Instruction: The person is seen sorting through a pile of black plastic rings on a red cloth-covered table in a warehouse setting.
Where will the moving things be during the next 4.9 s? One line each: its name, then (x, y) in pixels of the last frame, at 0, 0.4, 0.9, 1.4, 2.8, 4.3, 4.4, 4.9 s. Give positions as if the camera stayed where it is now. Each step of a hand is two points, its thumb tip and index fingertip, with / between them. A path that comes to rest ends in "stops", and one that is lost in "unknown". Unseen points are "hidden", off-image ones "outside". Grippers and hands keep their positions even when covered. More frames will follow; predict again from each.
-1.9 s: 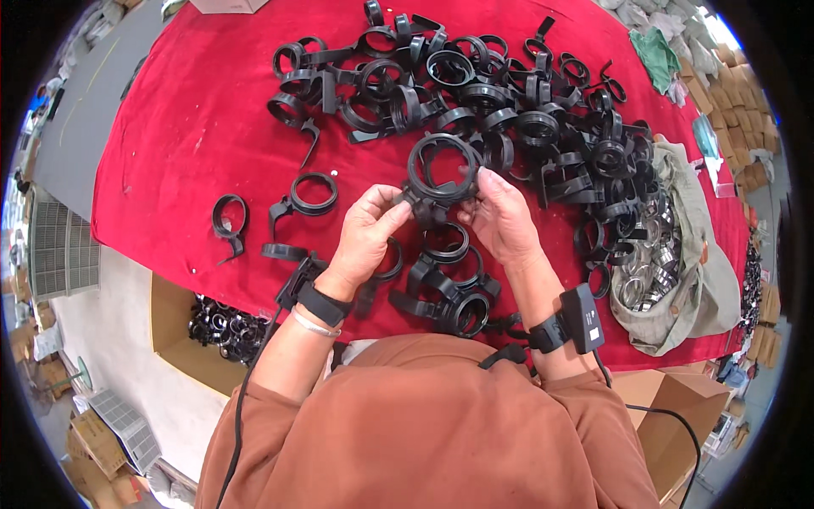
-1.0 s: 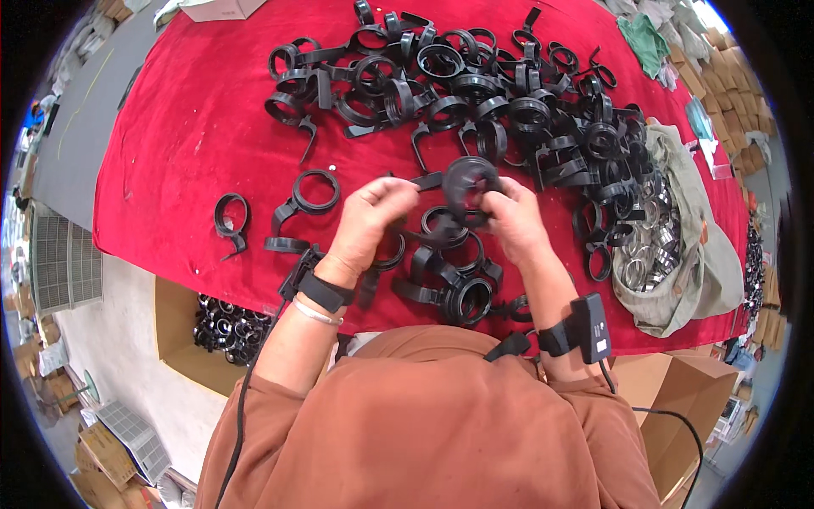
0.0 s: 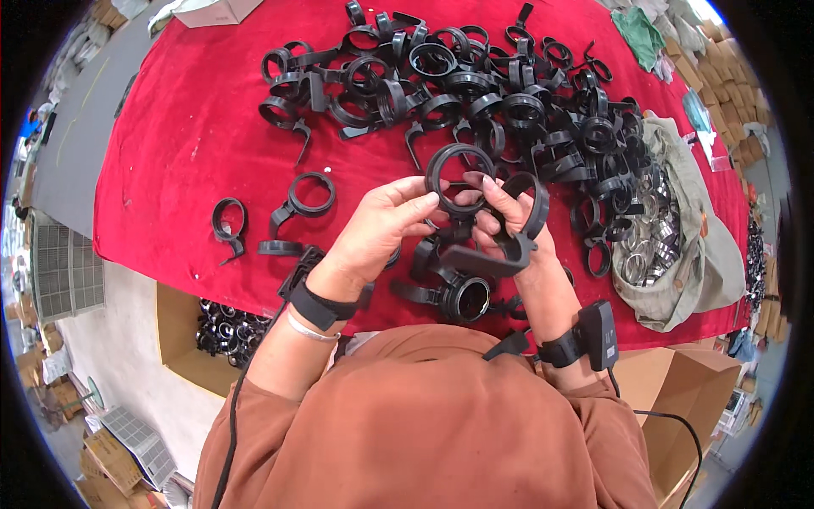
black plastic ring with bracket: (459, 178) (451, 173) (380, 169) hidden hidden hidden hidden hidden
black plastic ring with bracket: (521, 210) (533, 221) (614, 417) hidden hidden hidden hidden hidden
black plastic ring with bracket: hidden hidden hidden hidden (474, 143) (413, 207) (413, 207) hidden
black plastic ring with bracket: hidden hidden (503, 184) (503, 184) (500, 207) (452, 239) stops
black plastic ring with bracket: hidden hidden hidden hidden hidden (483, 112) (484, 116) (493, 136)
left hand: (428, 189)/(442, 188) (430, 180)/(438, 188) (360, 160)/(366, 173) (444, 203)/(435, 164) (460, 182)/(473, 174) (411, 147)/(396, 134) (403, 145)/(393, 131) (409, 170)/(406, 126)
right hand: (489, 179)/(473, 181) (542, 198)/(530, 201) (624, 408)/(618, 412) (618, 316)/(622, 309) (520, 202)/(527, 199) (449, 152)/(469, 149) (457, 158)/(472, 152) (473, 196)/(476, 190)

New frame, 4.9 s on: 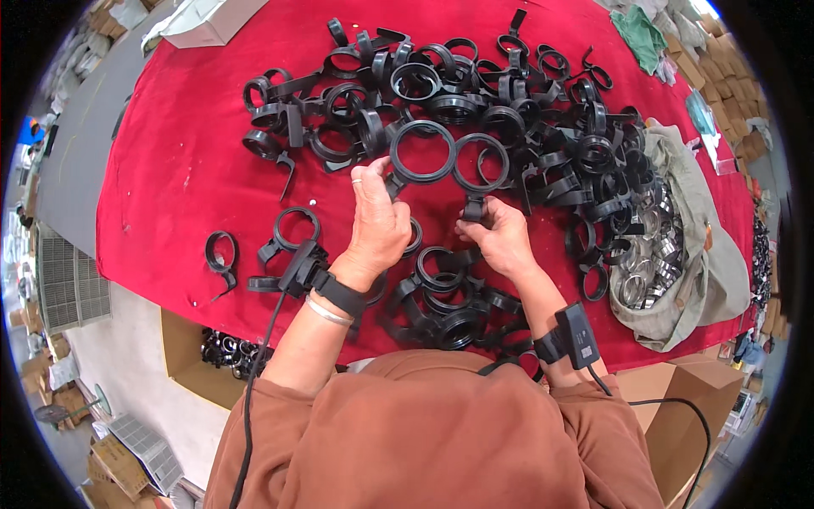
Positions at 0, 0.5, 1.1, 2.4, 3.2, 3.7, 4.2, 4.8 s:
black plastic ring with bracket: (422, 151) (408, 287) (415, 289) (415, 289) (415, 289) hidden hidden hidden
black plastic ring with bracket: (481, 163) (440, 263) hidden hidden hidden hidden hidden hidden
black plastic ring with bracket: hidden (494, 168) (479, 153) (450, 196) (475, 242) hidden hidden hidden
black plastic ring with bracket: hidden hidden hidden (523, 245) (481, 248) (661, 309) (551, 426) hidden
left hand: (391, 204)/(386, 159) (372, 255)/(403, 221) (434, 194)/(424, 168) (429, 209)/(436, 187) (471, 236)/(493, 217) (527, 321)/(558, 281) (501, 332)/(530, 314) (516, 321)/(534, 300)
right hand: (461, 226)/(464, 219) (503, 263)/(487, 251) (487, 186)/(490, 173) (555, 263)/(548, 242) (489, 277)/(501, 230) (643, 334)/(647, 322) (544, 438)/(555, 438) (561, 257)/(589, 249)

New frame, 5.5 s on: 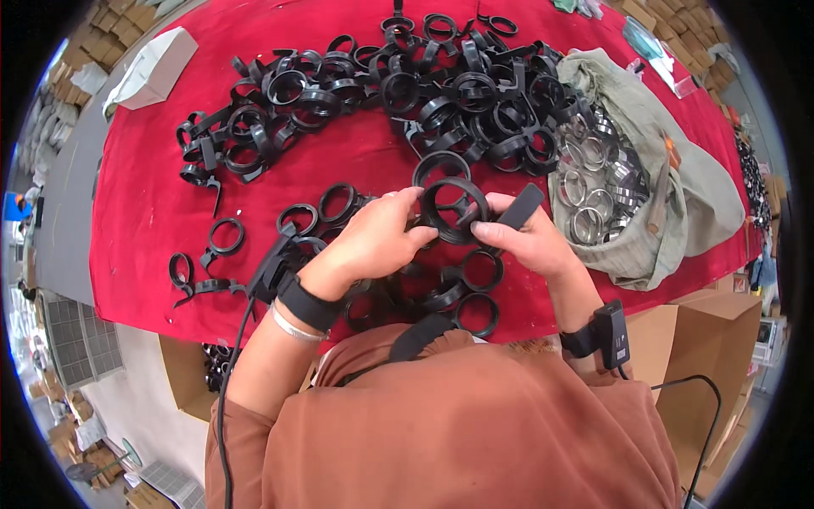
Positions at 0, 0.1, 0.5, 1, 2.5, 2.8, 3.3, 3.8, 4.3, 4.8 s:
black plastic ring with bracket: (454, 210) (451, 211) (427, 215) (403, 185) (371, 228) (385, 286) stops
black plastic ring with bracket: (441, 176) (429, 173) (517, 140) (530, 170) (506, 221) hidden hidden hidden hidden hidden
black plastic ring with bracket: hidden hidden hidden hidden hidden hidden (409, 152) (411, 167) (338, 190) (341, 195)
black plastic ring with bracket: hidden hidden hidden hidden hidden hidden hidden hidden (421, 216) (434, 237)
left hand: (430, 235)/(426, 202) (425, 232)/(424, 203) (382, 216)/(388, 182) (369, 200)/(360, 166) (339, 238)/(329, 216) (351, 275)/(360, 243) (389, 225)/(365, 186) (396, 217)/(396, 201) (317, 211)/(316, 206) (315, 217)/(317, 212)
right hand: (478, 230)/(467, 220) (474, 242)/(467, 222) (489, 221)/(488, 192) (497, 218)/(497, 206) (501, 261)/(510, 236) (437, 212)/(446, 195) (443, 143)/(428, 145) (453, 177)/(434, 176) (435, 214)/(432, 217) (454, 224)/(445, 229)

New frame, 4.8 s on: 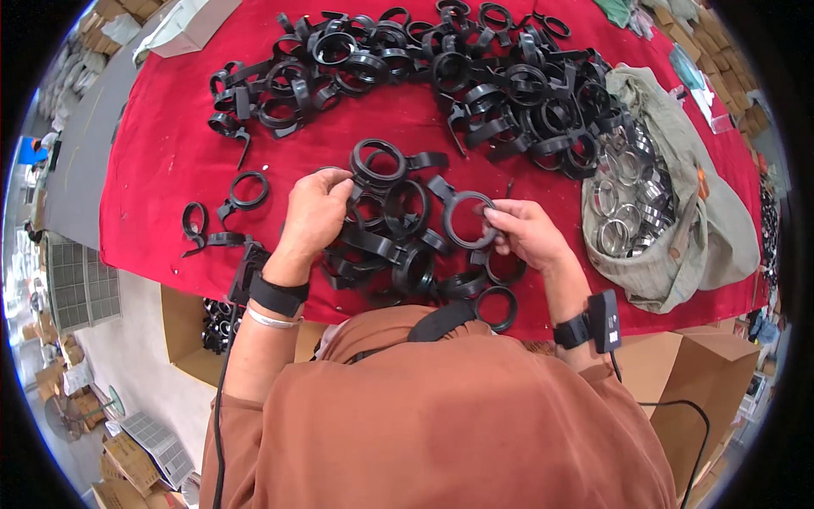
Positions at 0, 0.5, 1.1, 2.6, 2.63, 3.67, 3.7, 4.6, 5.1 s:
black plastic ring with bracket: (471, 220) (479, 250) (479, 250) hidden hidden hidden hidden hidden hidden
black plastic ring with bracket: hidden hidden (493, 134) (409, 167) (412, 174) hidden hidden hidden hidden
black plastic ring with bracket: hidden hidden hidden (499, 145) (499, 145) (433, 135) (421, 128) hidden hidden
black plastic ring with bracket: hidden hidden hidden hidden hidden (465, 116) (462, 112) (499, 208) hidden
left hand: (347, 181)/(350, 177) (347, 196)/(344, 181) (428, 192)/(420, 176) (406, 183)/(405, 165) (407, 184)/(404, 166) (423, 183)/(404, 180) (413, 177)/(399, 178) (384, 219)/(359, 177) (416, 221)/(399, 194)
right hand: (490, 211)/(480, 215) (501, 220)/(494, 217) (496, 166)/(488, 147) (490, 250)/(481, 237) (493, 226)/(488, 213) (467, 86)/(467, 105) (472, 86)/(468, 102) (517, 186)/(517, 190) (550, 203)/(558, 186)

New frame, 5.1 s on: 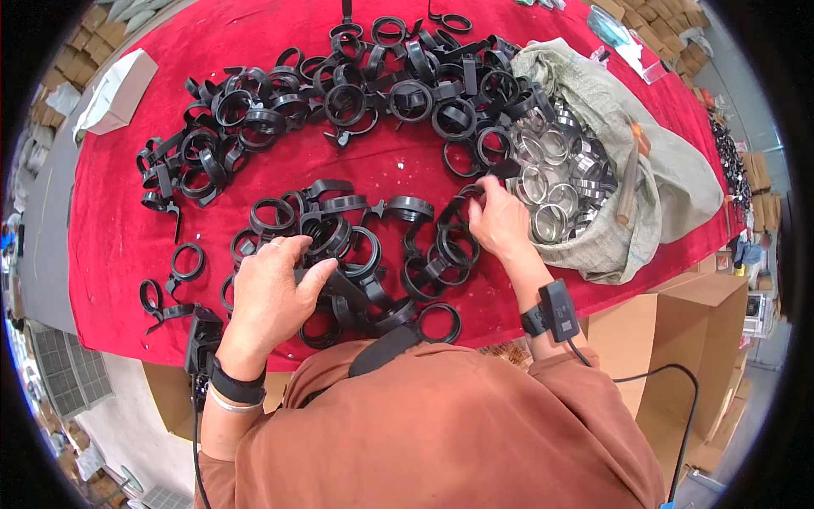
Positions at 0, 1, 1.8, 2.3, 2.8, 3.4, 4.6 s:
black plastic ring with bracket: (460, 216) (392, 192) (421, 292) (430, 300) hidden hidden hidden
black plastic ring with bracket: (458, 242) (450, 245) (435, 238) (435, 238) (435, 238) hidden hidden
black plastic ring with bracket: hidden (487, 158) (495, 150) (447, 179) (331, 194) (301, 176) hidden
black plastic ring with bracket: hidden hidden hidden (486, 188) (449, 188) (424, 204) hidden
left hand: (323, 266)/(304, 243) (392, 256)/(396, 221) (390, 292)/(384, 251) (382, 249)/(369, 199) (317, 220)/(326, 213) (282, 198)/(304, 200) (341, 222)/(317, 186)
right hand: (472, 206)/(476, 186) (445, 196)/(421, 203) (475, 163)/(496, 148) (479, 203)/(473, 200) (438, 222)/(443, 210) (444, 238)/(439, 230) (444, 171)/(448, 159)

